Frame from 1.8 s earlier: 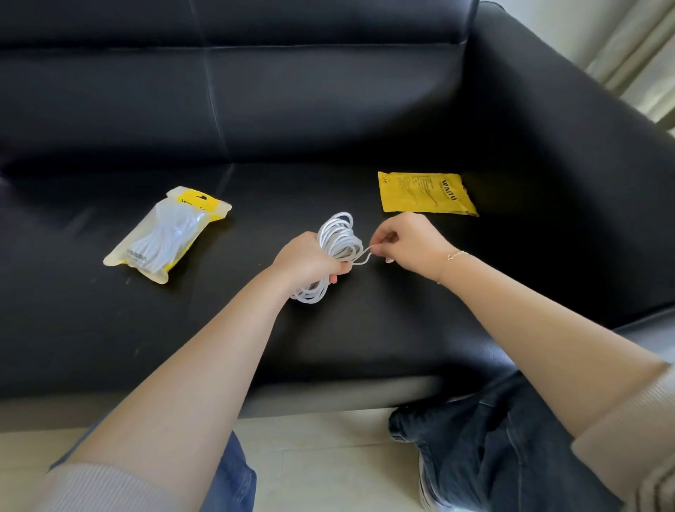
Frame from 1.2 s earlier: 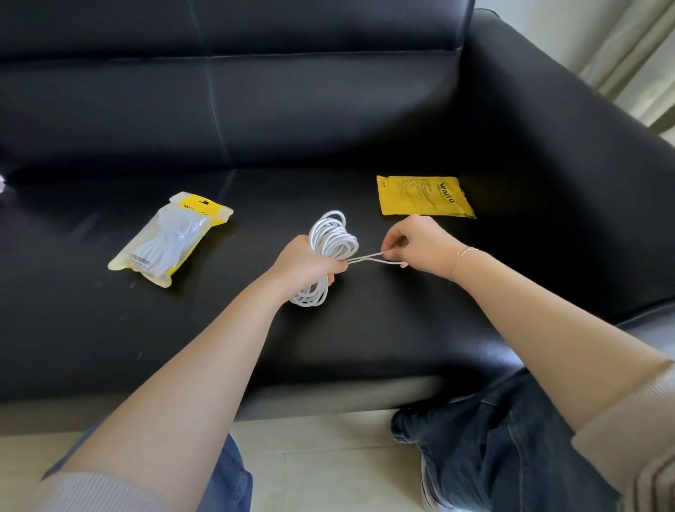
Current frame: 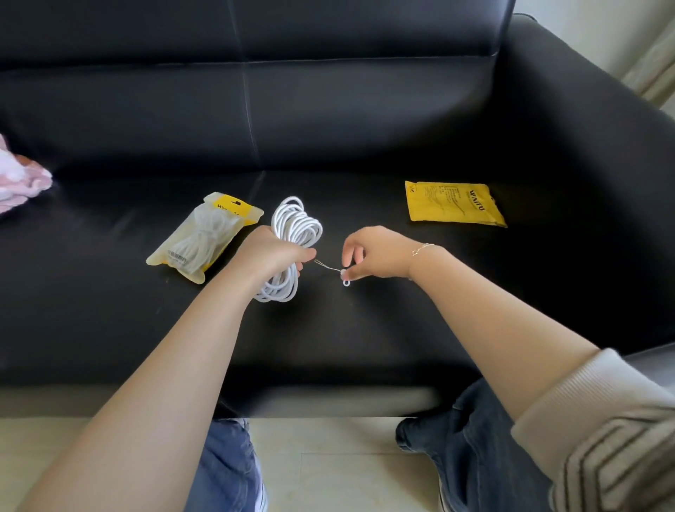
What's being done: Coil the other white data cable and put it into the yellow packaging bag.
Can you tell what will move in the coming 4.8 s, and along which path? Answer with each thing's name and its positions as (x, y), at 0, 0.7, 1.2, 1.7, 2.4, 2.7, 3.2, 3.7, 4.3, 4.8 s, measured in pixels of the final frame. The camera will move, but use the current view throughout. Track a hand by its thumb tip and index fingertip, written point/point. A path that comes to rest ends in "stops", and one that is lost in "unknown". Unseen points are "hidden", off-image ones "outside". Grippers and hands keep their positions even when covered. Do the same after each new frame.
coiled white data cable: (289, 248) (296, 252) (324, 262) (338, 272) (358, 271) (357, 268) (344, 277) (347, 272) (340, 273) (349, 267)
thin white tie cord: (337, 271) (358, 256) (362, 249) (373, 238) (374, 239) (376, 236) (363, 231) (370, 224) (345, 223) (341, 221)
left hand: (313, 248)/(300, 253) (328, 246)/(309, 253) (345, 262)/(332, 262) (344, 274)/(332, 274) (345, 277)/(345, 266) (345, 277)/(340, 270) (353, 280)/(338, 275) (371, 286)/(352, 243) (335, 287)/(310, 252) (348, 286)/(325, 259)
right hand: (340, 275)/(346, 266) (352, 210)/(357, 226) (378, 214)/(366, 236) (384, 207)/(372, 224) (374, 210)/(372, 222) (382, 210)/(374, 218) (358, 222)/(361, 233) (370, 208)/(365, 214) (348, 210)/(346, 215) (346, 210)/(341, 216)

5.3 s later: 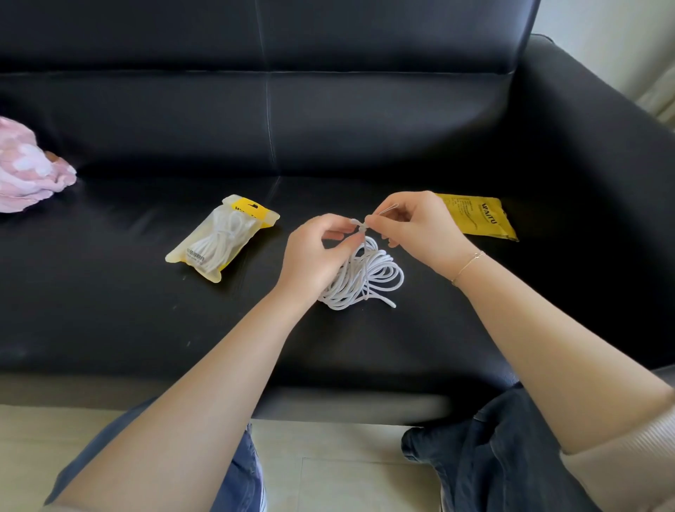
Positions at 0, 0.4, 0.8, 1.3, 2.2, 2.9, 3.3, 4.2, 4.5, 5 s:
coiled white data cable: (360, 277) (364, 276) (375, 278) (381, 280) (388, 281) (387, 276) (385, 280) (390, 289) (395, 290) (400, 290)
thin white tie cord: (362, 229) (378, 220) (388, 215) (388, 226) (395, 225) (385, 256) (383, 257) (393, 268) (394, 263) (394, 254)
left hand: (361, 233)/(358, 224) (371, 237)/(370, 239) (372, 253)/(372, 253) (379, 261)/(381, 260) (346, 282)/(386, 236) (380, 287)/(369, 266) (377, 290)/(378, 267) (383, 287)/(381, 284) (388, 284)/(393, 277) (394, 284)/(393, 284)
right hand: (368, 214)/(368, 221) (389, 192)/(389, 201) (411, 172)/(408, 184) (401, 183)/(395, 198) (406, 176)/(405, 185) (423, 284)/(415, 251) (387, 306)/(383, 251) (388, 311)/(392, 269) (396, 264)/(391, 270) (389, 253)/(390, 262)

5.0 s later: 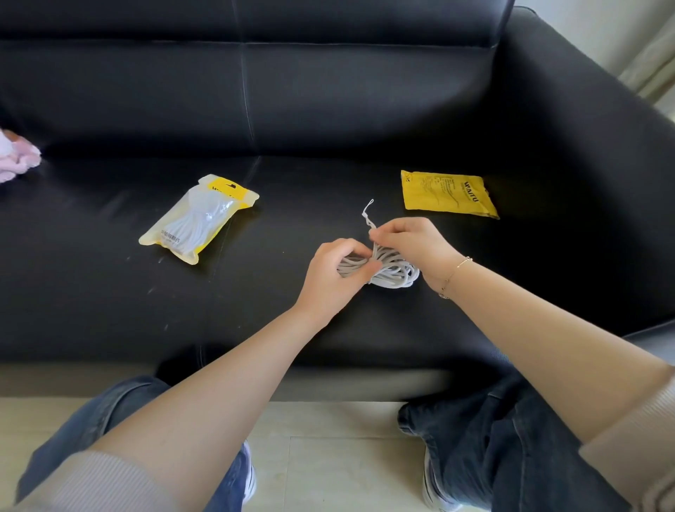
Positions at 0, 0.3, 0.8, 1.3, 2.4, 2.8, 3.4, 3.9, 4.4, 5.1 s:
coiled white data cable: (380, 267) (375, 262) (376, 268) (371, 267) (348, 221) (376, 214) (367, 267) (385, 255) (467, 218) (474, 200)
thin white tie cord: (373, 231) (379, 211) (379, 218) (377, 217) (382, 223) (374, 214) (369, 264) (383, 252) hidden hidden
yellow packaging bag with clear front: (448, 193) (448, 193) (448, 193) (448, 193) (448, 193) (448, 193) (448, 193) (448, 193) (448, 193) (369, 235)
left hand: (374, 262)/(373, 262) (374, 253)/(371, 257) (372, 262)/(370, 265) (383, 258)/(372, 265) (351, 225)/(341, 228) (371, 213)/(373, 216) (367, 265)/(360, 262) (379, 211)/(364, 235) (400, 200)/(400, 203) (360, 277)/(347, 263)
right hand: (369, 230)/(369, 239) (378, 222)/(380, 231) (379, 220)/(377, 227) (380, 232)/(381, 236) (401, 225)/(403, 229) (382, 235)/(378, 238) (372, 255)/(378, 269) (382, 265)/(381, 259) (454, 220)/(463, 228) (462, 196)/(468, 210)

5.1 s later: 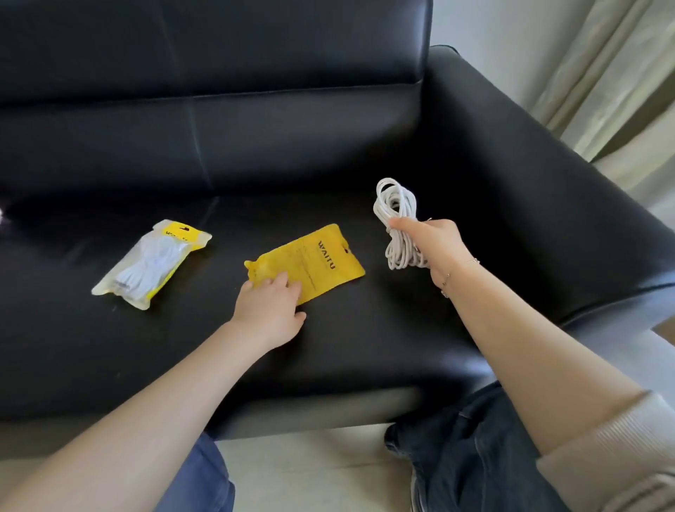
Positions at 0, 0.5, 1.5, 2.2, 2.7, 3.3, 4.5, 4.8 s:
coiled white data cable: (400, 225) (362, 239) (359, 257) (357, 290) (351, 304) (349, 291) hidden hidden
yellow packaging bag with clear front: (306, 266) (273, 281) (270, 296) (264, 295) (271, 302) (276, 302) (274, 308) (275, 303)
left hand: (306, 306)/(296, 293) (322, 280)/(282, 243) (329, 298)/(303, 240) (321, 317)/(312, 241) (326, 332)/(327, 253) (321, 330)/(315, 259) (313, 318)/(293, 262) (316, 309)/(287, 254)
right hand: (388, 222)/(396, 234) (351, 238)/(366, 246) (350, 261)/(370, 252) (344, 299)/(356, 295) (330, 313)/(336, 308) (353, 303)/(357, 284) (324, 293)/(302, 292) (317, 252)/(312, 271)

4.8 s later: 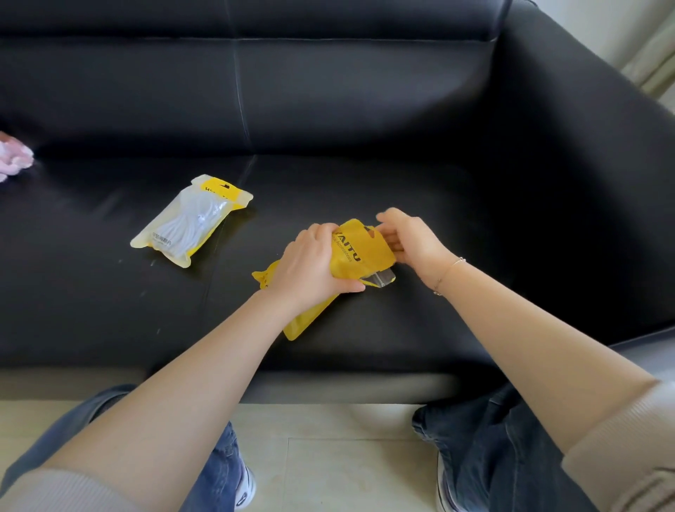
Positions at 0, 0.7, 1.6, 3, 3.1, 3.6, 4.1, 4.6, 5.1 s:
yellow packaging bag with clear front: (324, 272) (342, 242) (348, 238) (348, 239) (350, 239) (353, 236) (350, 242) (343, 236) (342, 236)
left hand: (367, 283)/(338, 222) (351, 193)/(340, 192) (346, 196)/(344, 186) (321, 189)/(326, 191) (325, 190)/(331, 192) (320, 189)/(327, 194) (313, 190)/(319, 192) (330, 192)/(330, 196) (327, 184)/(326, 186)
right hand: (373, 222)/(366, 243) (371, 192)/(367, 192) (368, 199)/(374, 199) (380, 198)/(382, 199) (385, 196)/(387, 199) (385, 188)/(391, 193) (383, 205)/(382, 202) (375, 194)/(373, 189) (367, 191)/(369, 190)

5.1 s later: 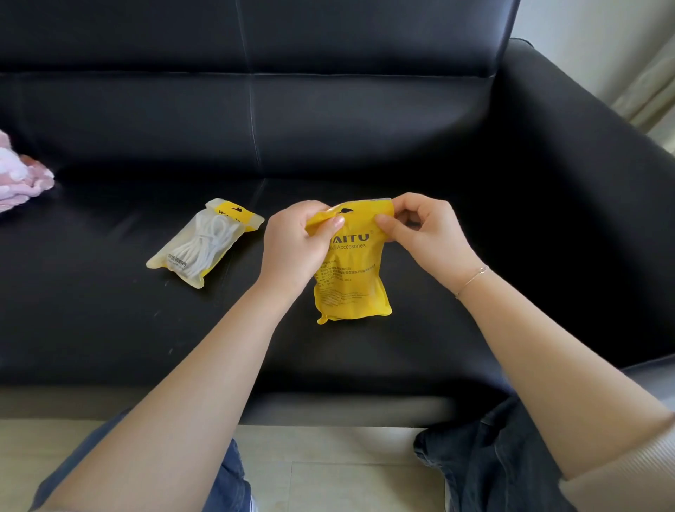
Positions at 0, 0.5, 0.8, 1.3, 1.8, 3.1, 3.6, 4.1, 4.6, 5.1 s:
coiled white data cable: hidden hidden hidden hidden hidden (362, 247) (335, 272) (353, 275) (356, 275) (347, 277)
yellow packaging bag with clear front: (351, 260) (352, 264) (351, 265) (352, 260) (354, 262) (364, 237) (339, 260) (355, 263) (358, 264) (351, 264)
left hand: (338, 211)/(337, 212) (348, 222)/(342, 218) (345, 219)/(342, 219) (343, 213)/(340, 212) (346, 217)/(344, 217) (310, 210)/(308, 194) (316, 210)/(317, 210) (321, 222)/(323, 224) (319, 228)/(320, 228) (321, 223)/(321, 222)
right hand: (376, 218)/(378, 217) (370, 226)/(376, 223) (370, 226)/(374, 222) (368, 220)/(372, 221) (368, 219)/(369, 219) (382, 212)/(377, 222) (369, 213)/(364, 218) (386, 213)/(384, 217) (388, 211)/(382, 212) (376, 222)/(376, 222)

